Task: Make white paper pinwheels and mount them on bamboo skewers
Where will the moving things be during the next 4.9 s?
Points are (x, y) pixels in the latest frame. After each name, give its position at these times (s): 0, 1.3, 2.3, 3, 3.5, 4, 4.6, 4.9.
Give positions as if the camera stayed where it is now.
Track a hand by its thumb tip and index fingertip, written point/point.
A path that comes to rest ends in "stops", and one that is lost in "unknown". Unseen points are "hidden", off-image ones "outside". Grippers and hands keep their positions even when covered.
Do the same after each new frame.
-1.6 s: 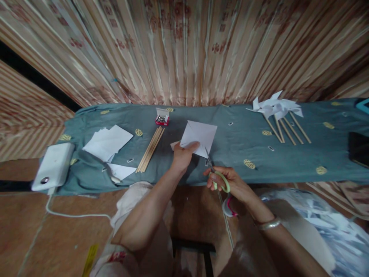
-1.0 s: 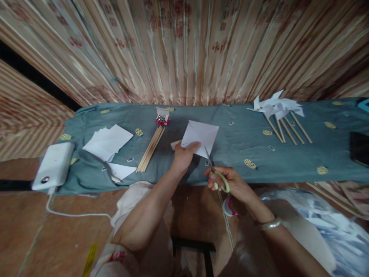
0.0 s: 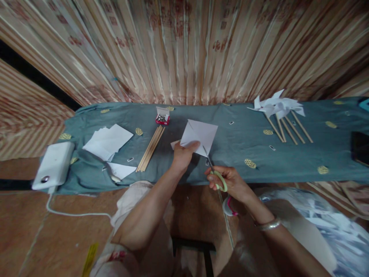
white paper square with diagonal slits: (199, 137) (202, 139) (204, 139) (203, 138) (200, 137) (200, 137) (211, 147) (212, 148)
green-handled scissors: (213, 170) (215, 169) (215, 169) (215, 167) (215, 170) (235, 159) (241, 147) (237, 149)
left hand: (201, 143)/(197, 140) (204, 146)/(199, 144) (206, 147)/(201, 145) (205, 147)/(200, 145) (203, 143)/(199, 141) (201, 142)/(197, 139) (209, 153)/(208, 150) (210, 152)/(207, 150)
right hand: (206, 177)/(206, 178) (207, 176)/(208, 178) (207, 176)/(209, 176) (207, 174)/(207, 175) (207, 177)/(208, 178) (228, 164)/(224, 164) (227, 152)/(230, 149) (224, 155)/(228, 152)

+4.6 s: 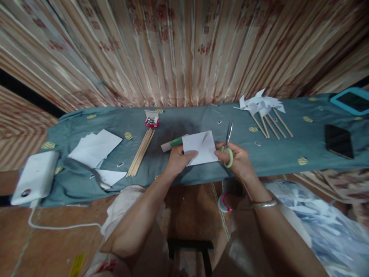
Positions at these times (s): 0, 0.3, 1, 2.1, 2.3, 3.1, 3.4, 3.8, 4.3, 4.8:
white paper square with diagonal slits: (199, 148) (200, 148) (187, 136) (191, 140) (191, 140) (191, 140) (194, 143) stops
green-handled scissors: (227, 145) (224, 148) (213, 167) stops
left hand: (198, 153)/(197, 150) (199, 152)/(196, 151) (186, 141)/(183, 139) (189, 145)/(187, 145) (189, 145)/(187, 145) (190, 146)/(188, 146) (192, 148)/(191, 148) stops
right hand: (214, 151)/(217, 148) (211, 154)/(216, 151) (209, 173)/(206, 175) (206, 178)/(205, 177) (206, 178)/(206, 177) (207, 178)/(206, 176) (207, 177)/(206, 176) stops

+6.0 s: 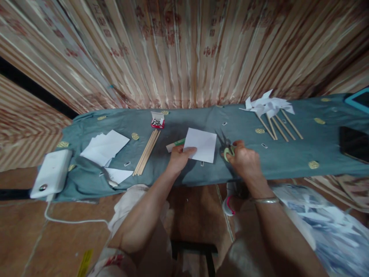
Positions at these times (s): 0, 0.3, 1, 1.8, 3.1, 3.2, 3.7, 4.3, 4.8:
white paper square with diagonal slits: (200, 145) (203, 148) (207, 153) (204, 154) (198, 158) stops
green and white glue stick: (180, 143) (180, 143) (180, 143) (180, 143) (182, 144) (183, 143) (182, 138) (208, 140) (212, 144)
white glue stick cap: (170, 148) (170, 148) (170, 148) (170, 148) (172, 149) (172, 149) (169, 149) (176, 153) (173, 148)
left hand: (197, 149)/(196, 149) (200, 152)/(199, 152) (204, 157)/(202, 158) (193, 158)/(190, 164) (175, 151)/(177, 142) (176, 151)/(177, 143) (177, 147)/(175, 143) (185, 153)/(183, 147) (175, 151)/(177, 143)
right hand: (227, 154)/(234, 147) (226, 149)/(232, 147) (216, 147)/(214, 143) (210, 148)/(212, 147) (216, 143)/(214, 141) (217, 143)/(215, 141) (206, 142)/(205, 142) (209, 135)/(208, 141) (213, 140)/(212, 141)

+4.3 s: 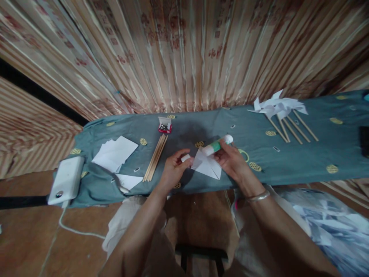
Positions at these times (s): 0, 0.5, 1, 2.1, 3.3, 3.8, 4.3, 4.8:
green and white glue stick: (218, 145) (222, 150) (224, 149) (223, 152) (219, 150) (217, 149) (215, 150) (215, 153)
white glue stick cap: (186, 158) (181, 153) (184, 152) stops
left hand: (195, 159)/(191, 153) (183, 156)/(184, 148) (187, 151)/(187, 137) (209, 166)/(204, 149) (216, 188)/(215, 170) (214, 187)/(215, 170) unknown
right hand: (219, 141)/(218, 146) (223, 146)/(222, 147) (224, 146)/(226, 150) (218, 154)/(218, 159) (209, 159)/(216, 156) (208, 159)/(214, 156) (207, 160)/(213, 158) (207, 163)/(213, 159)

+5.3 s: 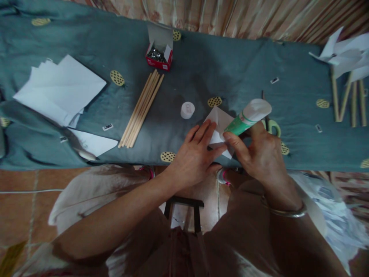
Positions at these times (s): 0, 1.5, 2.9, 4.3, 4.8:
green and white glue stick: (245, 120) (243, 115) (244, 122) (275, 104) (287, 109)
white glue stick cap: (187, 110) (187, 110) (187, 110) (188, 109) (200, 106)
left hand: (220, 166)/(227, 146) (219, 166)/(225, 148) (219, 166)/(226, 147) (192, 118)/(197, 98) (205, 111)/(198, 93)
right hand: (226, 135)/(233, 131) (224, 129)/(230, 127) (225, 137)/(231, 131) (277, 96)/(260, 109) (291, 102)/(267, 111)

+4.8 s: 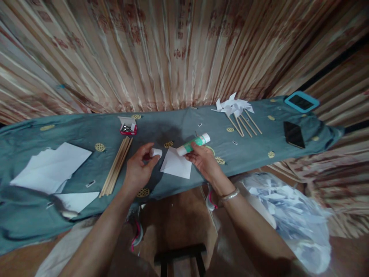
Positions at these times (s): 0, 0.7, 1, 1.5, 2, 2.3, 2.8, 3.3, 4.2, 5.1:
green and white glue stick: (194, 145) (197, 147) (195, 148) (194, 149) (194, 150) (193, 150) (190, 153) (185, 154) (151, 142) (150, 143)
white glue stick cap: (156, 153) (173, 157) (172, 156) (171, 156) (171, 157) (171, 158) (172, 160) (167, 163) (139, 151) (141, 154)
left hand: (159, 155)/(155, 146) (178, 162)/(174, 153) (177, 162)/(172, 152) (177, 162)/(172, 153) (177, 163)/(172, 153) (178, 164)/(173, 154) (179, 166)/(174, 157) (177, 167)/(174, 157) (146, 151)/(145, 147) (175, 177)/(175, 170)
right hand: (190, 143)/(189, 147) (194, 145)/(195, 147) (193, 148)/(193, 148) (190, 150)/(191, 149) (189, 151)/(190, 151) (189, 152)/(191, 152) (184, 154)/(184, 156) (177, 157)/(178, 158) (186, 156)/(187, 154) (191, 163)/(189, 162)

